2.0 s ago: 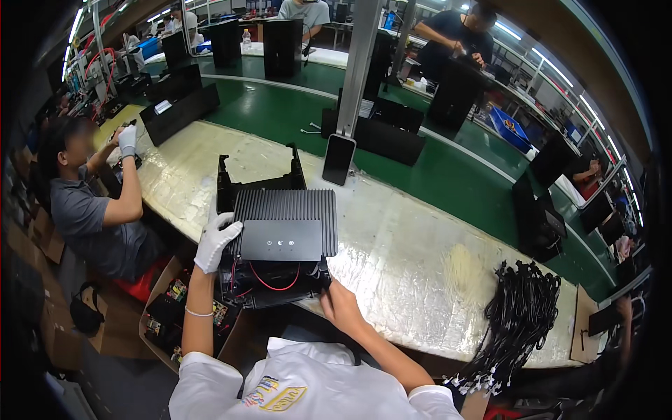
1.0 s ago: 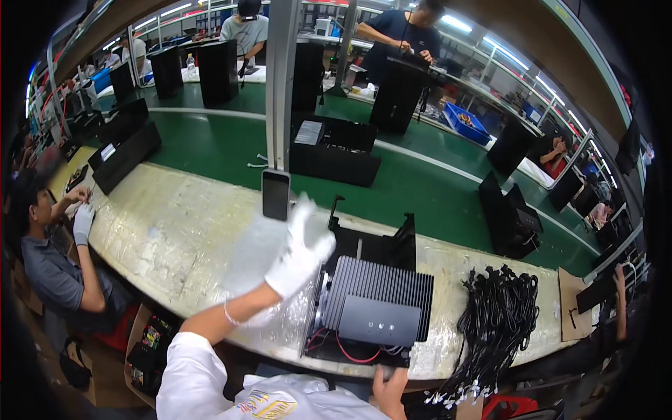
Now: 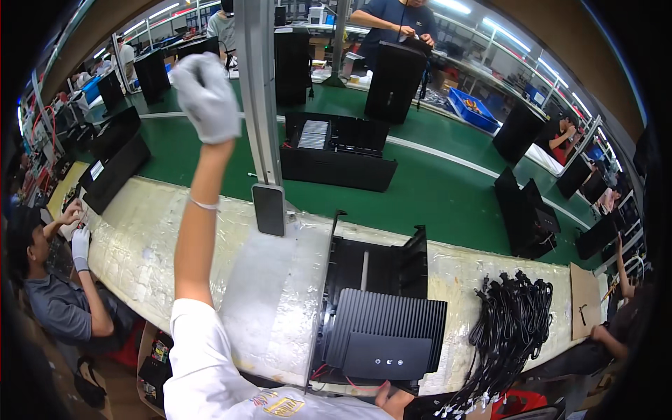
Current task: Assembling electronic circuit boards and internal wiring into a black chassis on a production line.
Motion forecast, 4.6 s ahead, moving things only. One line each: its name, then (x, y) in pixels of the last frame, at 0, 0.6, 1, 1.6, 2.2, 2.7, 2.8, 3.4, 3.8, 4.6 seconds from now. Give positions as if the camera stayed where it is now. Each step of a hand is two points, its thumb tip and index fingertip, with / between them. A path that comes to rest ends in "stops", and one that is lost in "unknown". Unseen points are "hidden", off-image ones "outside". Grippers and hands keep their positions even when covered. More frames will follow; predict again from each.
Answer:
ribbed black cover with circuit board: (386, 334) (398, 345) (399, 332) (400, 318) (414, 324) (421, 320) (423, 318) (424, 317) (420, 324) (416, 331)
black chassis with heat sink: (336, 153) (339, 151) (263, 133) (213, 136) (196, 155) (179, 191) (182, 188) (185, 189) (185, 186) (191, 186)
left hand: (224, 63)/(221, 66) (291, 148)/(290, 136) (233, 120)/(225, 123) (200, 117)/(196, 121) (162, 129)/(166, 129) (138, 179)/(126, 184) (143, 165)/(133, 173) (173, 141)/(160, 154) (158, 148)/(157, 142) (181, 129)/(177, 127)
right hand: (385, 384)/(390, 378) (390, 379)/(399, 373) (389, 382)/(406, 369) (391, 378)/(404, 366) (395, 380)/(411, 368) (398, 378)/(415, 368) (399, 378)/(413, 373) (402, 377)/(410, 382) (398, 380)/(412, 374) (400, 385)/(408, 374)

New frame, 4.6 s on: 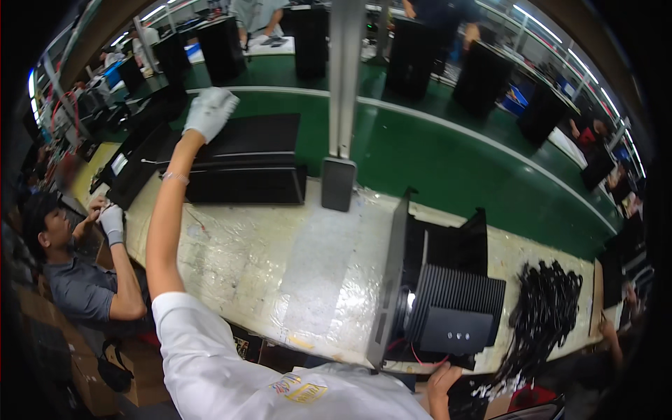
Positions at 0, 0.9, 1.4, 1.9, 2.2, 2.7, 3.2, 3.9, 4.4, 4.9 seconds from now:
ribbed black cover with circuit board: (459, 311) (440, 234) (416, 364) (391, 344) (394, 347) (407, 355) stops
bundled black power cord: hidden hidden hidden hidden hidden (583, 294) (464, 306) (459, 258) (484, 298) (469, 297)
left hand: (236, 100)/(230, 98) (425, 230)/(393, 207) (381, 383)/(387, 383) (354, 374)/(375, 357) (359, 380)/(361, 348) (385, 355)/(385, 332) (464, 272)/(480, 289) (457, 222)/(470, 236) (505, 301)/(510, 303) (491, 305)/(494, 311)
right hand: (444, 363)/(451, 352) (480, 252)/(474, 251) (452, 354)/(457, 343) (450, 348)/(450, 335) (523, 320)/(535, 321) (571, 311)/(576, 314) (477, 332)/(469, 320) (432, 346)/(424, 341) (430, 337)/(430, 333) (434, 342)/(433, 338)

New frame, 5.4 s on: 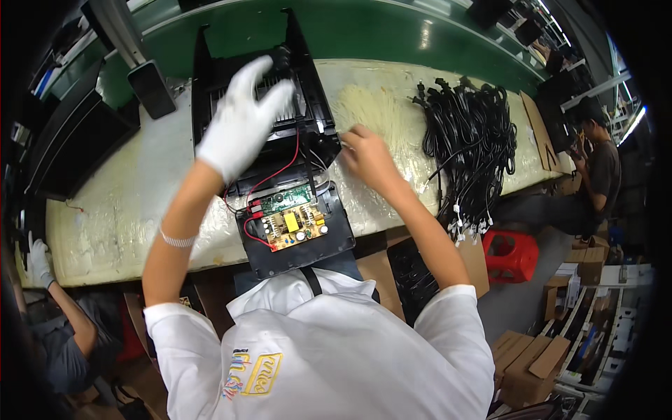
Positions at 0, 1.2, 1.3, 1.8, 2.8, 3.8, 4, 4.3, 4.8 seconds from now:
bundled black power cord: (286, 73) (298, 92) (298, 92) (298, 92) hidden hidden hidden hidden hidden
white zip tie: hidden (328, 174) (333, 170) (307, 176) (336, 172) (342, 172) (337, 169) (341, 161) hidden
left hand: (286, 88)/(261, 67) (315, 185)/(320, 180) (307, 178)/(310, 177) (298, 182)/(297, 181) (315, 192)/(333, 171) (325, 175)/(311, 169) (335, 164)/(314, 164) (332, 162)/(313, 156) (276, 277)/(282, 262)
right hand: (349, 148)/(345, 140) (335, 175)/(334, 172) (341, 172)/(342, 170) (326, 194)/(320, 185) (344, 177)/(344, 171) (357, 173)/(359, 172) (346, 171)/(350, 170) (348, 168)/(361, 172) (318, 188)/(287, 184)

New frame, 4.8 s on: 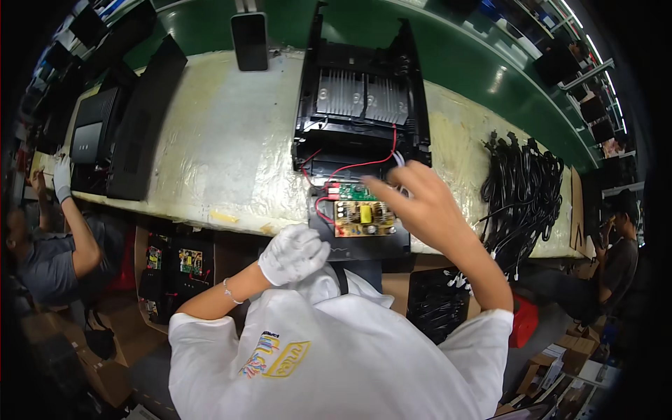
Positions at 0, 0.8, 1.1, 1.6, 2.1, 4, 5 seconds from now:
ribbed black cover with circuit board: (359, 220) (377, 227) (377, 220) (383, 223) (379, 225) (386, 225) (369, 92)
left hand: (314, 264)/(327, 252) (351, 230)/(341, 203) (342, 211)/(341, 197) (341, 207)/(341, 192) (341, 209)/(337, 196) (338, 209)/(342, 193) (334, 129)/(319, 62)
right hand: (393, 195)/(370, 181) (353, 199)/(359, 177) (373, 176)/(358, 150) (378, 185)/(364, 176) (349, 174)/(333, 163) (379, 203)/(368, 196) (431, 71)/(442, 52)

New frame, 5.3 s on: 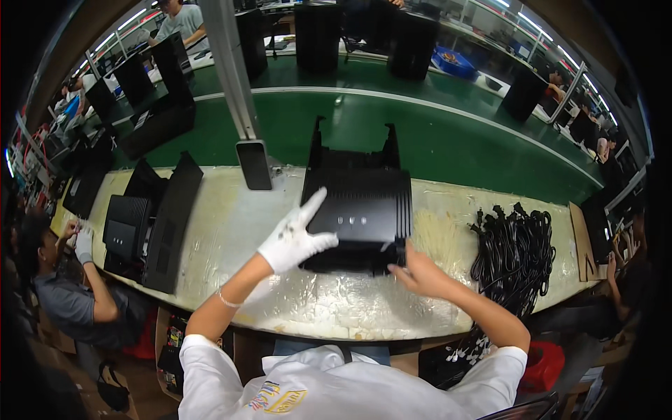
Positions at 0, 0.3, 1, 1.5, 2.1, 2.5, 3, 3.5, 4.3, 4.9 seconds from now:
black chassis with heat sink: (353, 205) (373, 147) (417, 133) stops
ribbed black cover with circuit board: (357, 208) (378, 125) (422, 114) (422, 114) (422, 114) (422, 114) (422, 114) (422, 114) (422, 114) hidden
black chassis with heat sink: (160, 226) (160, 226) (160, 226) (161, 231) (220, 275) (337, 242) (341, 213) stops
ribbed black cover with circuit board: (126, 227) (126, 227) (126, 227) (135, 223) (229, 298) (343, 270) (342, 208) (342, 311) (358, 323) (346, 323)
bundled black power cord: hidden hidden hidden hidden hidden hidden hidden hidden (553, 240) (420, 185)
left hand: (336, 239)/(322, 189) (363, 138)/(352, 117) (271, 122)/(300, 109) (176, 268)/(172, 269) (193, 324)/(179, 298) (294, 266)/(290, 236) (306, 206)/(306, 183) (299, 331)/(302, 326) (345, 323)/(350, 303) (429, 137)/(436, 158)
right hand: (392, 270)/(395, 241) (407, 174)/(413, 155) (294, 235)/(306, 233) (220, 301)/(212, 253) (310, 324)/(295, 286) (388, 320)/(390, 311) (393, 226)/(398, 195) (393, 323)/(390, 309) (558, 236)/(549, 242) (411, 312)/(379, 309)

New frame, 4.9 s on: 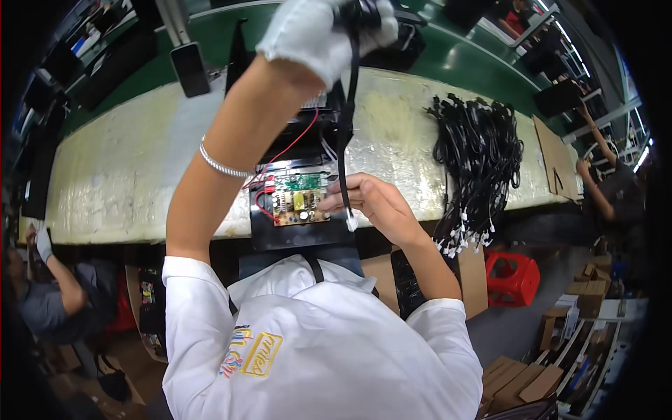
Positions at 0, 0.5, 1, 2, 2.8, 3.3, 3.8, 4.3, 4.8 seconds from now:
bundled black power cord: (355, 21) (350, 55) (362, 69) (319, 96) stops
white zip tie: hidden hidden hidden hidden (373, 163) (337, 169) (310, 159) (339, 167) (335, 166)
left hand: outside (342, 5)/(357, 6) (361, 49)/(373, 45) (312, 174)/(312, 170) (330, 173)/(333, 174) (324, 171)/(321, 172) (310, 166)/(309, 163) (325, 173)/(334, 165) (309, 180)/(329, 157)
right hand: (371, 177)/(333, 183) (332, 189)/(333, 184) (332, 193)/(334, 188) (399, 160)/(400, 156) (374, 154)/(374, 154) (347, 166)/(343, 165) (330, 178)/(326, 169) (338, 177)/(339, 166) (344, 173)/(345, 166)

